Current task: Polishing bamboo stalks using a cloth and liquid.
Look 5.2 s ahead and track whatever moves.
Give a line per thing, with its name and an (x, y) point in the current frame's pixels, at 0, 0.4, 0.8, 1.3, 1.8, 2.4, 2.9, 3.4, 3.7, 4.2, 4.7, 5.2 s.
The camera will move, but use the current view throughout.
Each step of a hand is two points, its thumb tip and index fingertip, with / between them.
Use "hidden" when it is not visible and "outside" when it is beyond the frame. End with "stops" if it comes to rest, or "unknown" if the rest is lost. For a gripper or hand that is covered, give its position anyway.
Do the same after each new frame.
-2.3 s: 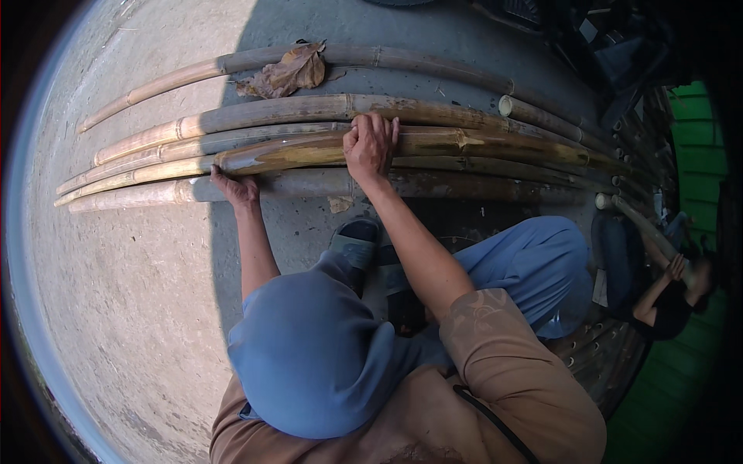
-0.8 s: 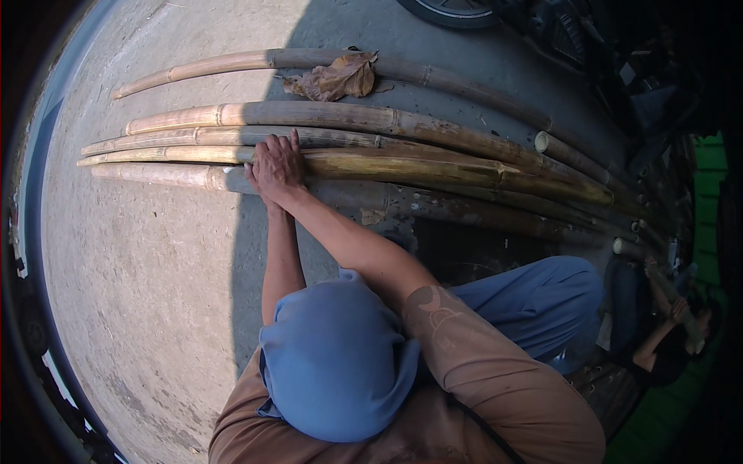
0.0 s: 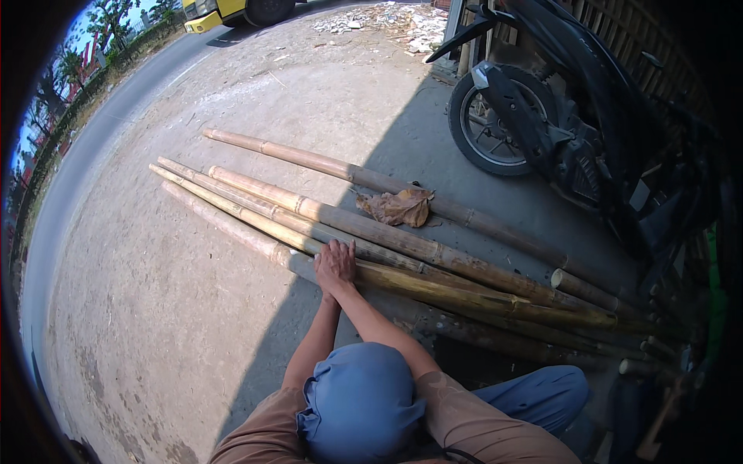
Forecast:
glossy yellow-brown bamboo stalk: (459, 297) (448, 293) (463, 294) (454, 294) (452, 294) (449, 292) (445, 292) (453, 292) (443, 291) (453, 293) stops
small polishing cloth: hidden (490, 288) (498, 287) (508, 286) hidden hidden (488, 286) (470, 285) (460, 285) (487, 287) (511, 289) (497, 285)
right hand: (330, 253)/(335, 250) (492, 285)/(494, 282) (351, 261)/(355, 252) (499, 285)/(505, 282) (354, 263)/(358, 259) (382, 267)/(385, 265) (480, 283)/(483, 282) (330, 256)/(334, 251) (458, 285)/(462, 278) (333, 262)/(336, 257) (504, 288)/(509, 283) (335, 262)/(337, 253)

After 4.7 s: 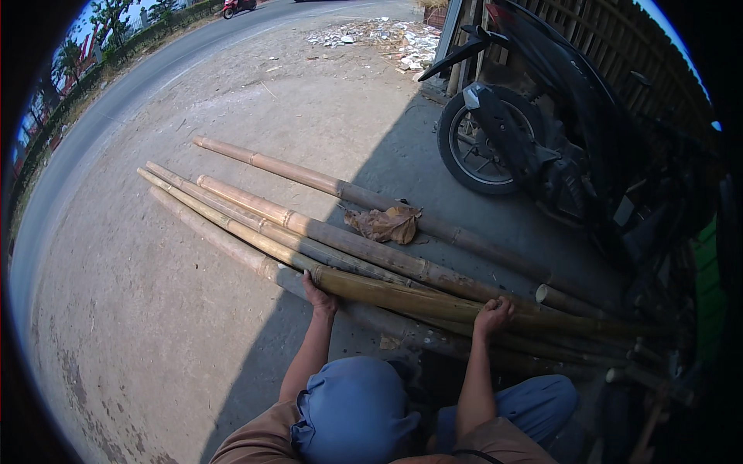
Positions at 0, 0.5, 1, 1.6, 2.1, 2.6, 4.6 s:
small polishing cloth: (497, 304) (482, 300) (467, 296) (423, 294) (461, 301) (495, 307) (430, 287)
right hand: (490, 303)/(495, 299) (320, 276)/(323, 268) (464, 298)/(467, 295) (422, 294)/(425, 289) (342, 273)/(345, 271) (485, 304)/(488, 302) (429, 285)/(432, 284)

